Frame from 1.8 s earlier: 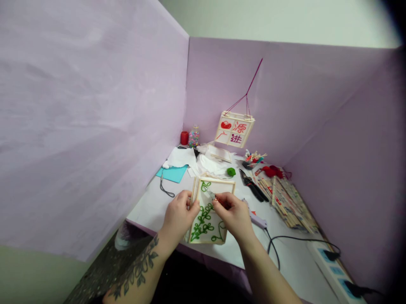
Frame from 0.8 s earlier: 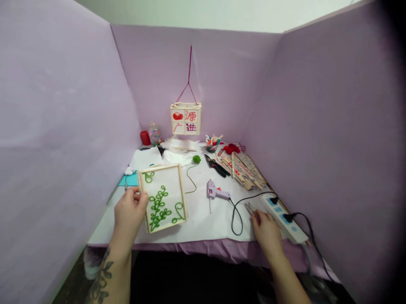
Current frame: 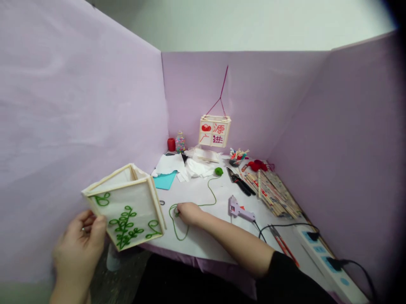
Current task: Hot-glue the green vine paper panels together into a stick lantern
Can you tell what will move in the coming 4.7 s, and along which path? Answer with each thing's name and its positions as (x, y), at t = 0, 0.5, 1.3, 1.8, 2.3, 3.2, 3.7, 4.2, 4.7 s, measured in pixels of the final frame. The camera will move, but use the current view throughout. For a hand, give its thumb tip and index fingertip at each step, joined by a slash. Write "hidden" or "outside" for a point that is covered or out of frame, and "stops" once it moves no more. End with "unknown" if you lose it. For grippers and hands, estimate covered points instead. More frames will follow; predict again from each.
stick lantern with green vine panels: (127, 209) (155, 204) (199, 202) (218, 188) (214, 189) (214, 189) (220, 187) (217, 190) (216, 189)
lavender hot glue gun: (239, 210) (236, 207) (256, 222) (271, 225) stops
loose green yarn strand: (178, 215) (174, 176) stops
left hand: (103, 215)/(97, 212) (137, 206)/(133, 203) (184, 198)/(179, 192) (203, 177)/(203, 177) (201, 182)/(198, 169) (205, 186)/(202, 172) (197, 175)/(194, 183) (204, 181)/(202, 174) (205, 182)/(203, 175)
right hand: (181, 211)/(178, 208) (243, 215)/(239, 204) (281, 234)/(267, 219) (237, 190)/(235, 185) (228, 186)/(228, 181) (227, 187)/(228, 182) (233, 184)/(231, 181) (238, 184)/(242, 180) (224, 174)/(222, 169)

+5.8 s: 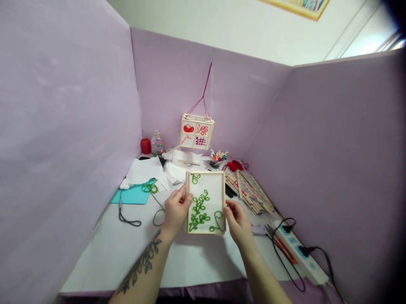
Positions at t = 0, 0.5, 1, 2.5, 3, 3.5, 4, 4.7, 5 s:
stick lantern with green vine panels: (206, 202) (235, 246) (231, 257) (211, 239) (213, 243) (213, 240) (212, 238) (209, 234) (210, 235)
left hand: (190, 193)/(187, 184) (196, 226)/(190, 204) (194, 237)/(187, 214) (192, 196)/(202, 197) (198, 209)/(204, 199) (191, 215)/(204, 199) (193, 202)/(199, 190) (190, 199)/(182, 182) (185, 198)/(179, 181)
right hand: (225, 207)/(223, 203) (281, 274)/(262, 253) (279, 272)/(258, 257) (228, 230)/(228, 234) stops

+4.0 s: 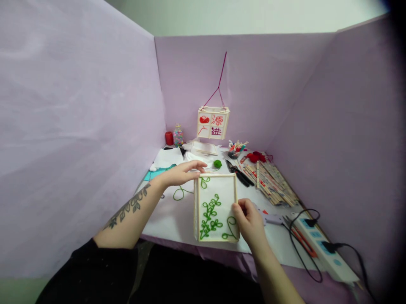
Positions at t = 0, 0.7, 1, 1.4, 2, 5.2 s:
stick lantern with green vine panels: (216, 208) (214, 206) (214, 205) (215, 203) (216, 201) (197, 181)
left hand: (200, 176)/(207, 169) (199, 177)/(194, 163) (195, 174)/(191, 161) (180, 179)/(181, 177) (198, 199)/(198, 194) (187, 191)/(188, 187)
right hand: (234, 204)/(235, 209) (231, 203)/(234, 209) (231, 203)/(233, 209) (233, 201)/(235, 207) (235, 199)/(235, 204) (216, 206)/(216, 195)

